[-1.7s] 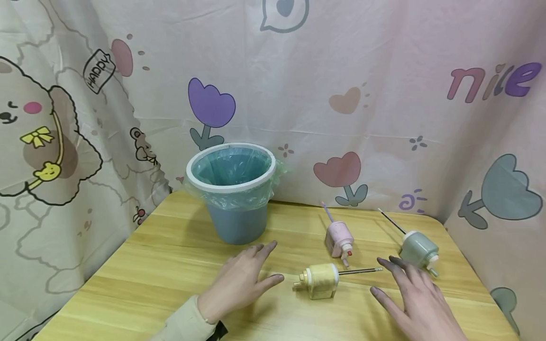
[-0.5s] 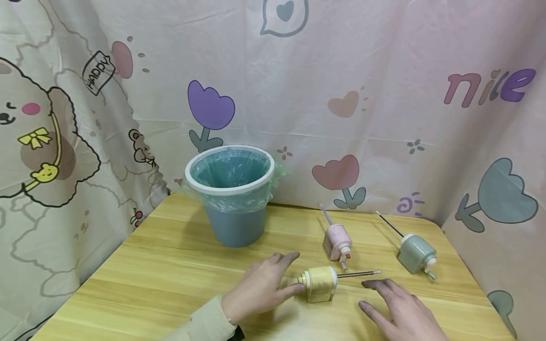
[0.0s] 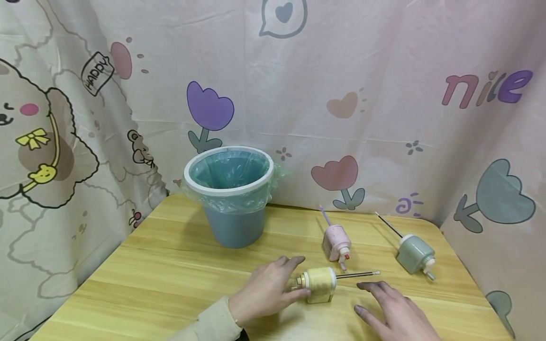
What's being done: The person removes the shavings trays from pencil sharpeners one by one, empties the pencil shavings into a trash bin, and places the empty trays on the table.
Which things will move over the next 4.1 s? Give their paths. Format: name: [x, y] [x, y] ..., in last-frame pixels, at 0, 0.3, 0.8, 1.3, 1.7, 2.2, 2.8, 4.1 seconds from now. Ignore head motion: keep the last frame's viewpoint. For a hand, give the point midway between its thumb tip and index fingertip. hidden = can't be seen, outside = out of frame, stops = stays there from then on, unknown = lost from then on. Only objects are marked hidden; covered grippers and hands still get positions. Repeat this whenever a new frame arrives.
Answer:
yellow pencil sharpener with pencil: [319, 284] [319, 284] [319, 284] [319, 284] [320, 284] [320, 283] [320, 284] [305, 264]
left hand: [303, 278] [306, 280] [312, 283] [314, 284] [315, 285] [317, 286] [316, 287] [301, 266]
right hand: [351, 299] [348, 300] [345, 304] [343, 304] [341, 305] [340, 306] [338, 305] [330, 288]

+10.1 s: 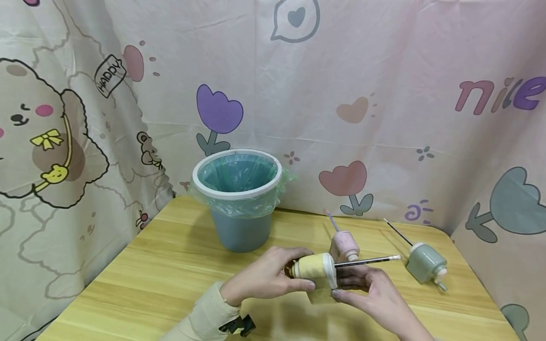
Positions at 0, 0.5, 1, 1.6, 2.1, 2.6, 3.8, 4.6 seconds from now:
yellow pencil sharpener with pencil: [317, 274] [316, 275] [312, 279] [311, 281] [310, 281] [310, 282] [307, 282] [303, 278]

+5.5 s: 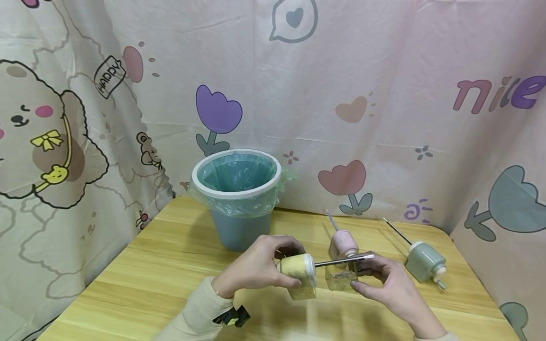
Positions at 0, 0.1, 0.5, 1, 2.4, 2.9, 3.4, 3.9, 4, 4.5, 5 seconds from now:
yellow pencil sharpener with pencil: [298, 274] [298, 274] [296, 274] [296, 280] [296, 298] stops
clear yellowish shavings tray: [341, 277] [343, 275] [350, 269] [360, 264] [361, 263] [360, 264] [358, 265] [359, 264] [359, 264] [361, 263] [363, 263]
left hand: [298, 273] [297, 273] [296, 273] [296, 280] [295, 299] [295, 298] [295, 298] [295, 299] [295, 299] [297, 298] [294, 280]
right hand: [348, 277] [349, 275] [356, 269] [367, 264] [369, 262] [367, 263] [366, 264] [366, 264] [366, 264] [368, 263] [371, 260]

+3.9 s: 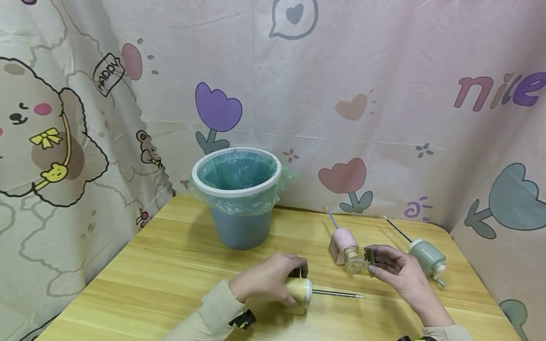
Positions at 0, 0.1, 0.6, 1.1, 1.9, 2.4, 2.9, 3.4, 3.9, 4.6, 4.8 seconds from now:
clear yellowish shavings tray: [359, 262] [359, 262] [361, 261] [363, 261] [366, 260] [363, 255] [361, 250] [357, 234] [342, 210] [312, 181] [303, 178]
left hand: [295, 296] [295, 296] [297, 296] [294, 278] [259, 234] [239, 211] [213, 192] [191, 178] [186, 171] [190, 174] [191, 174]
right hand: [366, 262] [366, 262] [368, 261] [371, 258] [375, 258] [371, 253] [368, 246] [363, 231] [349, 208] [316, 176] [306, 174]

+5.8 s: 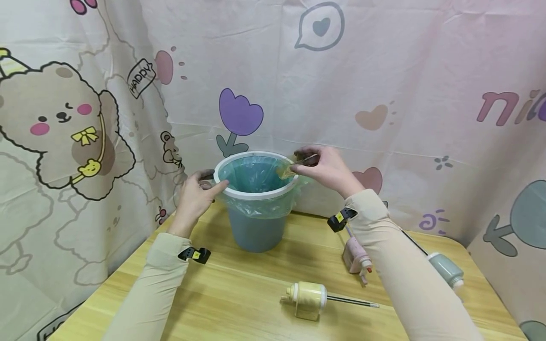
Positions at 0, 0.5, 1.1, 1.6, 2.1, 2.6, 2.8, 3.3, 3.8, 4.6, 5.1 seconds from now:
clear yellowish shavings tray: [289, 168] [279, 167] [276, 167] [277, 167] [277, 169] [276, 172] [275, 172] [277, 172] [283, 170] [294, 171] [309, 177]
right hand: [288, 161] [274, 162] [267, 165] [267, 171] [266, 175] [270, 175] [268, 176] [270, 173] [276, 172] [292, 173] [310, 179]

